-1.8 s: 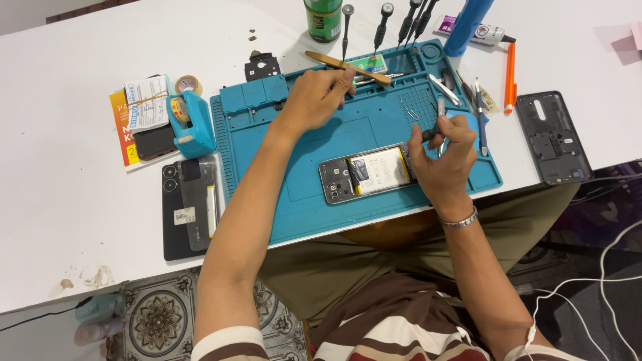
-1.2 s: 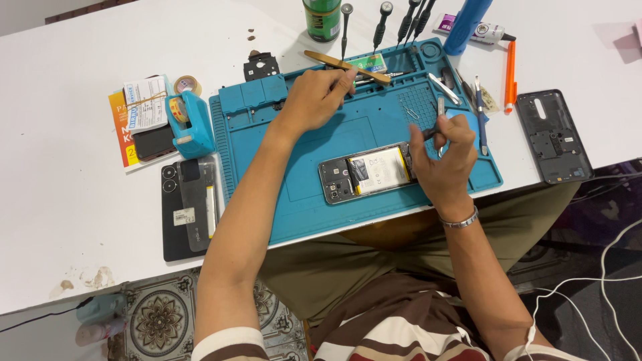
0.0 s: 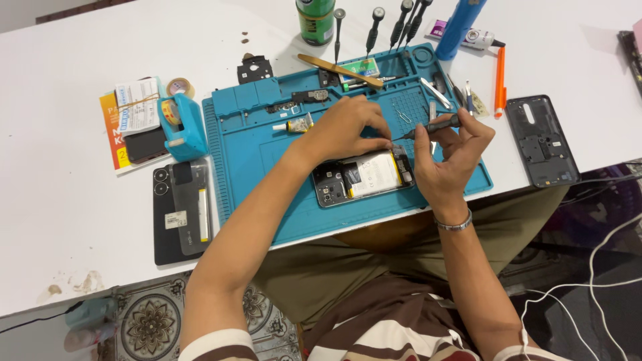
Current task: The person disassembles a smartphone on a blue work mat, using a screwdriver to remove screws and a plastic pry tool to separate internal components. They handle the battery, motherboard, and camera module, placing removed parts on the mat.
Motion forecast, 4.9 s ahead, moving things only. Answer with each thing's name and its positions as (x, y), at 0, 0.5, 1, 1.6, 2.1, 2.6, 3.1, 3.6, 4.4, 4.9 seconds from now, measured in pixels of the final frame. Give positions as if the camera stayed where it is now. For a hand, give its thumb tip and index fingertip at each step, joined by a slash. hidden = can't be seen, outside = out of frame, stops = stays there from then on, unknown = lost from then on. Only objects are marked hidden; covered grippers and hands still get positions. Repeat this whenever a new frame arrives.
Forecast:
black precision screwdriver: (433, 126) (435, 126) (420, 129) (412, 136) (409, 139) (408, 146) (414, 145) (414, 144) (419, 143) (414, 138)
left hand: (391, 150)/(388, 142) (381, 140)/(377, 132) (373, 138)/(381, 131) (375, 139)/(370, 129) (377, 139)/(372, 130) (379, 137)/(375, 130) (378, 139)/(377, 131) (379, 142)/(378, 133) (379, 142)/(379, 134) (377, 125)/(375, 121)
right hand: (419, 130)/(458, 114) (424, 127)/(458, 111) (409, 132)/(437, 111) (393, 137)/(425, 115) (395, 137)/(418, 122) (397, 146)/(424, 136) (405, 146)/(427, 139) (404, 143)/(429, 133) (411, 141)/(431, 136) (399, 142)/(430, 125)

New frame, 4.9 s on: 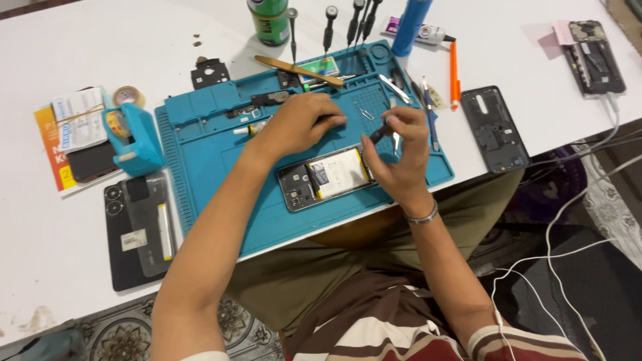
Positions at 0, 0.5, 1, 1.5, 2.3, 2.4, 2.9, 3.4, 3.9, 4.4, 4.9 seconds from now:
black precision screwdriver: (378, 134) (384, 126) (380, 139) (378, 128) (374, 134) (374, 130) (373, 126) (371, 127) (381, 117) (377, 124) (379, 140)
left hand: (342, 123)/(341, 120) (347, 131)/(343, 125) (349, 133)/(344, 124) (369, 148)/(380, 128) (372, 148)/(380, 129) (373, 147)/(359, 136) (337, 115)/(364, 124) (335, 103)/(352, 126) (346, 118)/(330, 129) (354, 131)/(345, 132) (366, 151)/(338, 150)
right hand: (365, 139)/(393, 121) (372, 130)/(397, 110) (357, 133)/(389, 121) (371, 131)/(379, 122) (380, 122)/(389, 128) (375, 122)/(386, 128) (368, 124)/(379, 129) (366, 126)/(374, 128) (375, 123)/(401, 93) (368, 130)/(389, 101) (385, 131)/(393, 129)

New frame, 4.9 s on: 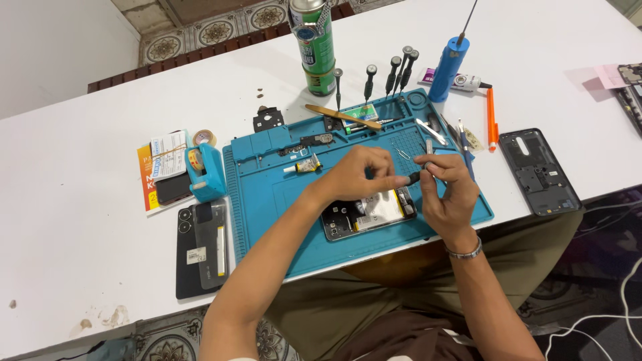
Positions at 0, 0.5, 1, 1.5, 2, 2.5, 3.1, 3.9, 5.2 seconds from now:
black precision screwdriver: (415, 176) (416, 171) (410, 174) (407, 180) (408, 179) (409, 180) (413, 172) (428, 159) (412, 167)
left hand: (404, 187)/(376, 185) (399, 176)/(407, 174) (403, 176)/(378, 181) (398, 177)/(406, 174) (405, 168)/(407, 173) (403, 169)/(407, 171) (401, 150)/(395, 166) (377, 149)/(372, 146) (389, 180)/(396, 165)
right hand: (422, 169)/(430, 167) (412, 169)/(422, 171) (405, 173)/(416, 172) (407, 172)/(421, 173) (414, 172)/(425, 152) (413, 176)/(423, 164) (408, 168)/(425, 163) (415, 163)/(436, 136) (402, 172)/(410, 147)

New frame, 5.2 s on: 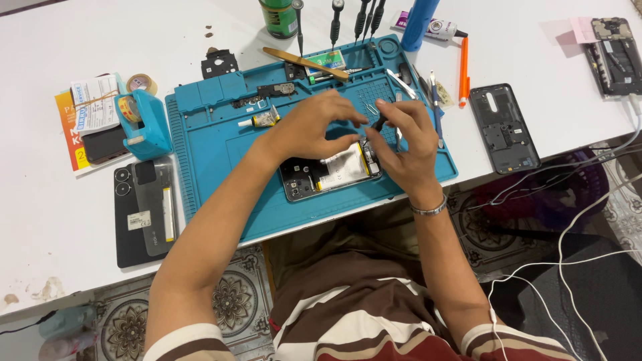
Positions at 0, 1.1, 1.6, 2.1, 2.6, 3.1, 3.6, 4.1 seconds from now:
left hand: (355, 139)/(363, 123) (372, 143)/(369, 128) (378, 141)/(363, 129) (372, 156)/(356, 123) (366, 146)/(370, 97) (360, 155)/(363, 125) (363, 149)/(342, 132) (363, 143)/(323, 135)
right hand: (369, 130)/(379, 102) (361, 119)/(390, 116) (369, 108)/(389, 111) (364, 119)/(384, 120) (360, 122)/(382, 122) (358, 122)/(381, 123) stops

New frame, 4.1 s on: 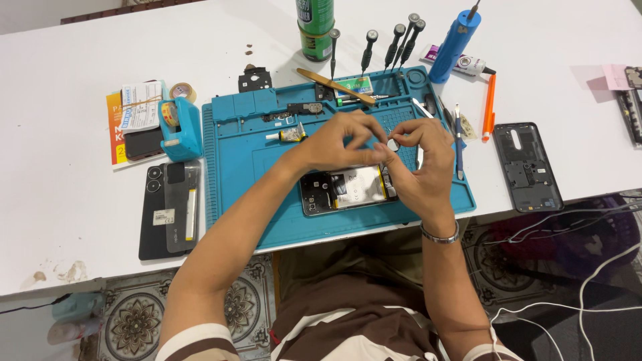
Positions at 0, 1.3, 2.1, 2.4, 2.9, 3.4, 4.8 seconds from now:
black precision screwdriver: (390, 149) (397, 147) (406, 143) (414, 151) (407, 156) (402, 155) (404, 160)
left hand: (383, 166)/(343, 154) (372, 145)/(353, 145) (371, 150)/(359, 147) (373, 154)/(363, 148) stops
right hand: (375, 146)/(401, 150) (386, 156)/(412, 129) (392, 152)/(422, 126) (401, 156)/(429, 133) (389, 159)/(421, 139) (392, 165)/(410, 139) (390, 160)/(414, 147)

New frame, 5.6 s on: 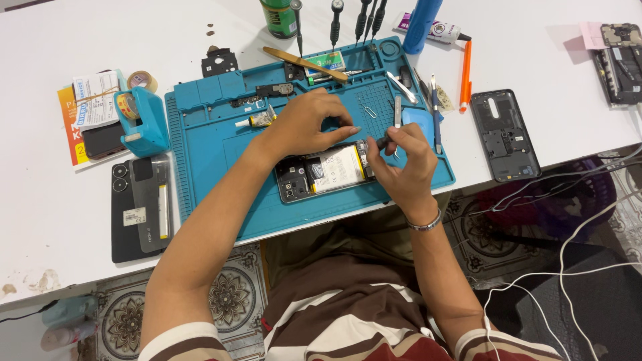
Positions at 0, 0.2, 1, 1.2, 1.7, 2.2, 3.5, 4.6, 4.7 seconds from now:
black precision screwdriver: (383, 142) (380, 146) (382, 145) (386, 144) (382, 147) (398, 126) (392, 125) (383, 129) (380, 130)
left hand: (354, 134)/(347, 130) (356, 135)/(348, 130) (356, 135)/(348, 131) (355, 136)/(347, 131) (354, 136)/(348, 132) (355, 136)/(347, 130) (341, 131)/(341, 126) (343, 139)/(345, 135) (345, 140)/(344, 134)
right hand: (368, 138)/(392, 126) (364, 145)/(394, 132) (371, 144)/(394, 134) (375, 138)/(399, 129) (366, 146)/(392, 139) (383, 129)/(415, 105) (379, 131)/(410, 109) (369, 135)/(397, 112) (365, 136)/(395, 115)

